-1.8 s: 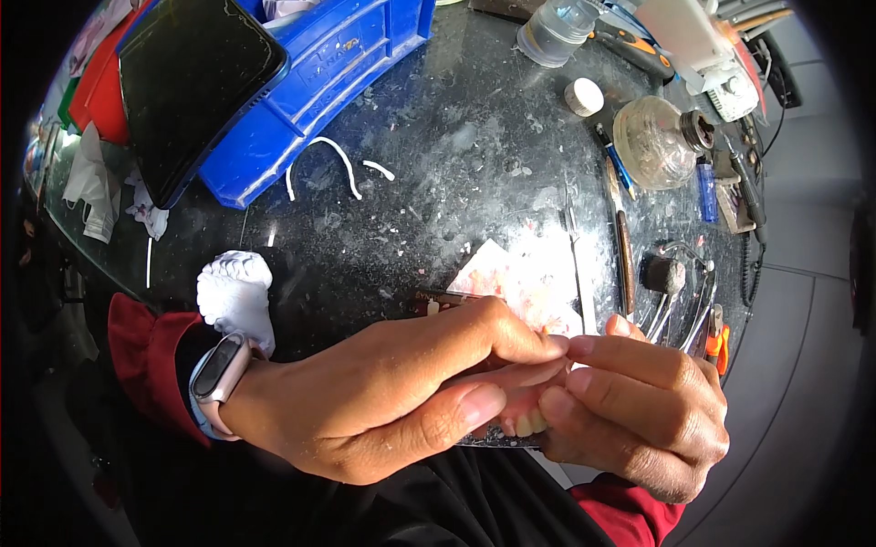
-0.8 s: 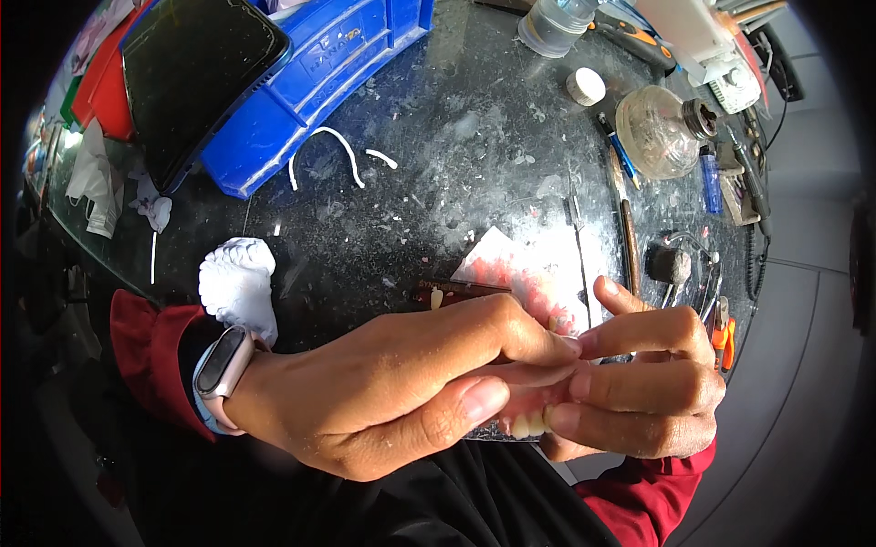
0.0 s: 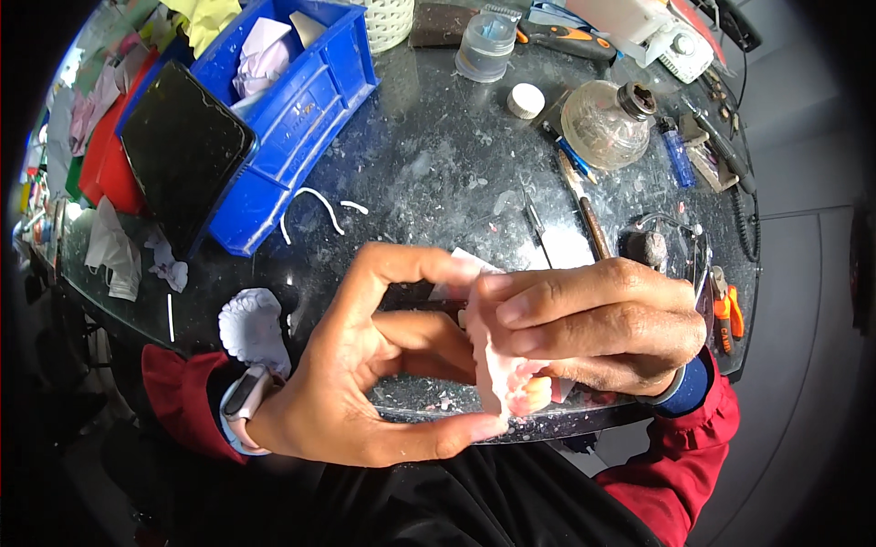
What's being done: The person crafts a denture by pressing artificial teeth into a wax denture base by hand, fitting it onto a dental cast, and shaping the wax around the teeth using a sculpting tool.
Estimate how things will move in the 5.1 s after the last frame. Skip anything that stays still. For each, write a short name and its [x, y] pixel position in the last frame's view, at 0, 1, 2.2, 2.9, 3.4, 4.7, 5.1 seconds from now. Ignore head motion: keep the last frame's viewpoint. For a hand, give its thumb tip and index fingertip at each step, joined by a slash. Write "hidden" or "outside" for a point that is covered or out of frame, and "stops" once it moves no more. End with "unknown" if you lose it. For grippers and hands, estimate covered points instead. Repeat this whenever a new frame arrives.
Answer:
pink dental cast with wax denture: [504, 356] [457, 342] [445, 317] [454, 322] [456, 315] [451, 314] [428, 279]
ivory artificial tooth: hidden hidden hidden [512, 333] [526, 342] [536, 340] [532, 357]
left hand: [476, 446]/[477, 272] [478, 403]/[439, 285] [466, 376]/[418, 261] [467, 360]/[433, 268] [472, 368]/[439, 258] [465, 358]/[434, 244] [427, 331]/[389, 173]
right hand: [531, 375]/[522, 336] [549, 357]/[512, 334] [548, 333]/[546, 311] [515, 357]/[533, 322] [528, 365]/[551, 332] [554, 333]/[595, 206] [575, 332]/[548, 330]

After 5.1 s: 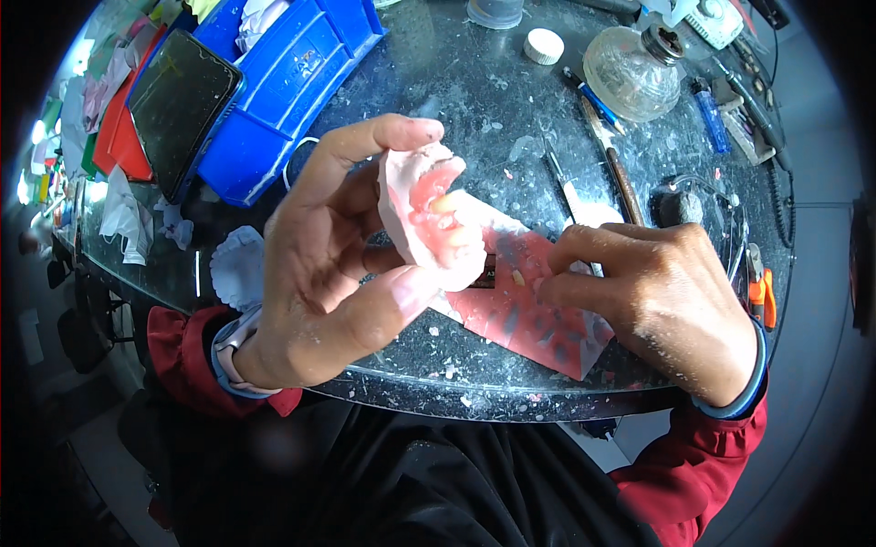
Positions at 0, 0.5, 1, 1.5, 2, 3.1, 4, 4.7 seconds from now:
pink dental cast with wax denture: [430, 219] [464, 241] [497, 311] [503, 336] [492, 358] [489, 318] [446, 241] [486, 296]
ivory artificial tooth: [546, 311] [539, 337] [532, 360] [535, 350] [513, 383] [510, 327] hidden [597, 318]
left hand: [422, 273]/[392, 112] [502, 321]/[501, 152] [489, 380]/[529, 215] [484, 400]/[540, 235] [478, 417]/[533, 296] [479, 385]/[523, 239] [447, 315]/[468, 155] [451, 333]/[501, 176]
right hand: [601, 298]/[571, 293] [612, 291]/[589, 270] [537, 398]/[542, 389] [559, 386]/[545, 385] [500, 382]/[529, 359] [523, 360]/[513, 345] [569, 297]/[549, 281] [593, 358]/[608, 352]

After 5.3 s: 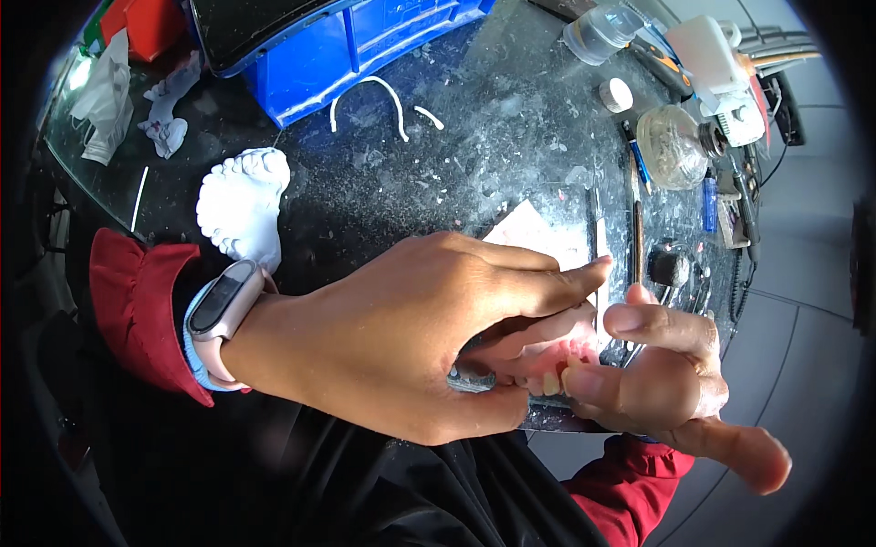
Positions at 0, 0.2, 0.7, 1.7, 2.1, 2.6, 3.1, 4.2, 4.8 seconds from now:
pink dental cast with wax denture: [538, 347] [536, 351] [533, 356] [515, 367] [511, 364] [518, 368] [517, 372] [516, 369] [500, 374]
ivory artificial tooth: [568, 376] [557, 377] [561, 380] [554, 390] [546, 388] [546, 393] [542, 395] [543, 392] [539, 368]
left hand: [493, 389]/[594, 281] [485, 393]/[586, 288] [490, 401]/[573, 291] [484, 407]/[548, 321] [494, 407]/[548, 318] [492, 408]/[537, 328] [488, 411]/[545, 315] [501, 413]/[517, 360] [491, 439]/[517, 391]
right hand: [556, 388]/[623, 438] [535, 374]/[654, 416] [539, 389]/[615, 403] [536, 391]/[575, 391] [522, 381]/[566, 386] [531, 387]/[573, 383] [528, 394]/[572, 384] [526, 381]/[560, 384] [534, 386]/[551, 362]

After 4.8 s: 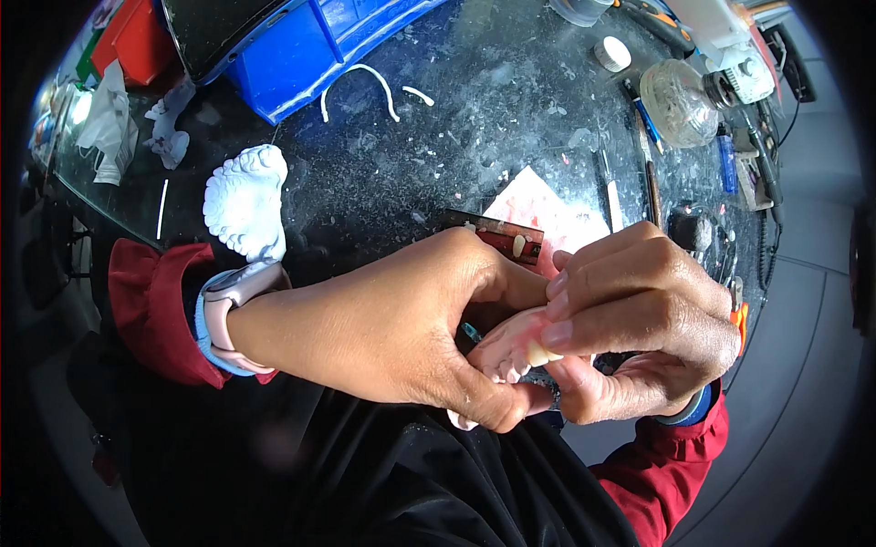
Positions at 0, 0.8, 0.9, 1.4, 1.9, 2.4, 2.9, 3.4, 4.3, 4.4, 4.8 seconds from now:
pink dental cast with wax denture: [509, 349] [504, 330] [504, 330] [503, 330] [504, 328] [515, 341] [512, 354] [511, 355] [531, 324] [551, 326] [603, 322]
ivory artificial tooth: [551, 340] [541, 304] [544, 302] [544, 306] [537, 310] [533, 365] [536, 382] [536, 380] [566, 355] [584, 361] hidden
left hand: [504, 419]/[532, 367] [519, 427]/[538, 358] [523, 430]/[540, 358] [511, 421]/[541, 357] [521, 422]/[531, 357] [502, 385]/[519, 324] [508, 386]/[543, 302] [508, 390]/[539, 315] [518, 372]/[581, 241] [532, 406]/[608, 232] [572, 443]/[570, 171]
right hand: [544, 360]/[559, 332] [560, 317]/[563, 286] [559, 314]/[566, 284] [558, 314]/[566, 290] [553, 334]/[557, 284] [512, 373]/[556, 337] [505, 367]/[550, 368] [500, 365]/[544, 373] [546, 333]/[607, 303] [580, 328]/[635, 306] [688, 368]/[712, 315]

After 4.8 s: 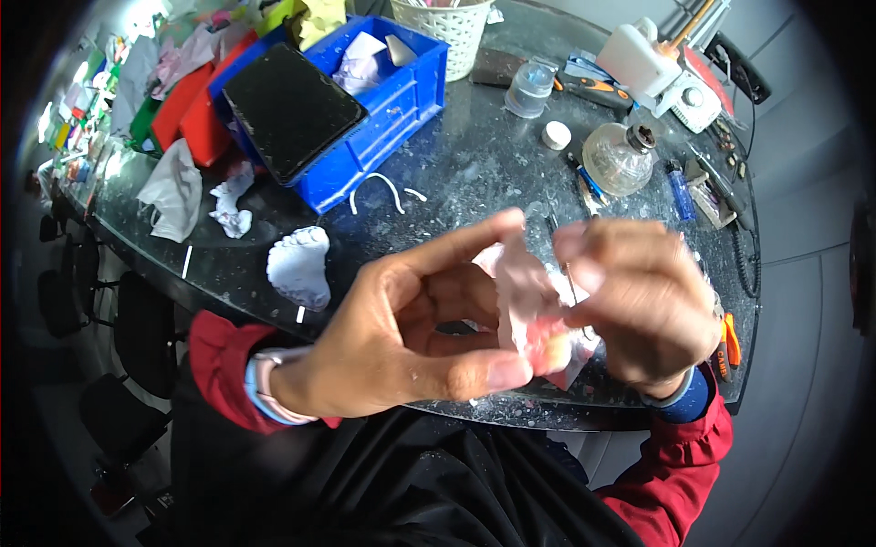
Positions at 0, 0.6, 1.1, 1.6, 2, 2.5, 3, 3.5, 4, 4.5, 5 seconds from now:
pink dental cast with wax denture: [528, 312] [492, 325] [502, 325] [493, 329] [493, 333] [489, 332] [491, 331] [488, 328] [482, 405] [520, 420] [603, 331]
left hand: [509, 379]/[507, 228] [519, 391]/[467, 239] [521, 391]/[482, 246] [527, 397]/[474, 251] [525, 393]/[471, 257] [530, 399]/[471, 265] [527, 395]/[473, 263] [508, 378]/[456, 264] [429, 431]/[437, 367] [473, 490]/[482, 453] [335, 301]/[290, 229]
right hand: [580, 323]/[577, 282] [574, 351]/[569, 334] [570, 356]/[570, 336] [538, 373]/[550, 341] [541, 379]/[551, 341] [532, 374]/[542, 343] [558, 350]/[549, 338] [539, 373]/[580, 294] [527, 379]/[544, 375] [448, 487]/[566, 368] [643, 443]/[596, 281]

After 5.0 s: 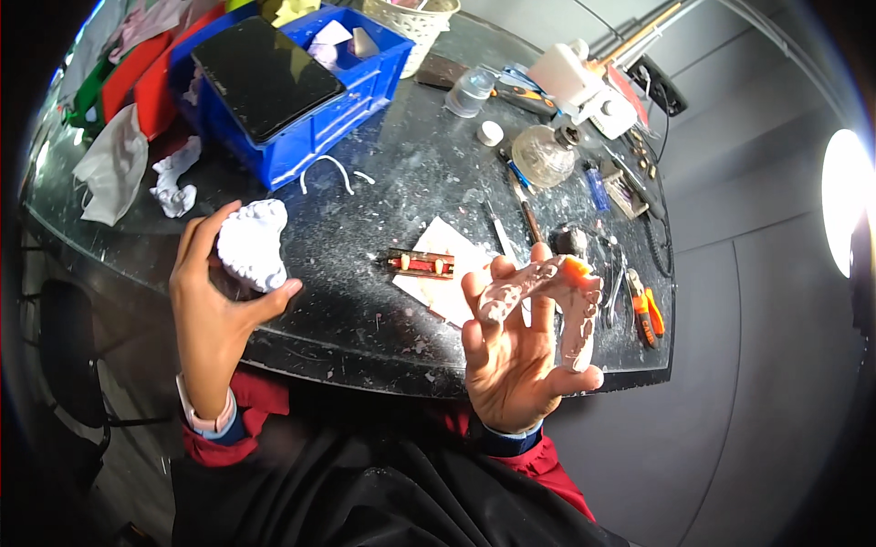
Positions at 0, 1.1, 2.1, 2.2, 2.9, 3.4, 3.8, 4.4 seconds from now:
pink dental cast with wax denture: [554, 290] [428, 379] [405, 393] [402, 390] [382, 387] [378, 395] [366, 405] [357, 405]
bluish-white plaster dental cast: [253, 243] [380, 351] [362, 357] [358, 356] [356, 350] [357, 358] [358, 376] [349, 375]
left hand: [283, 287]/[241, 208] [355, 401]/[367, 276] [317, 402]/[361, 275] [326, 409]/[359, 272] [392, 419]/[352, 285] [381, 414]/[372, 292] [356, 425]/[386, 341] [363, 435]/[390, 353]
right hand: [611, 380]/[540, 252] [387, 431]/[443, 331] [366, 413]/[415, 368] [363, 403]/[411, 366] [354, 397]/[406, 368] [351, 406]/[422, 358] [374, 388]/[407, 381] [382, 389]/[405, 394]

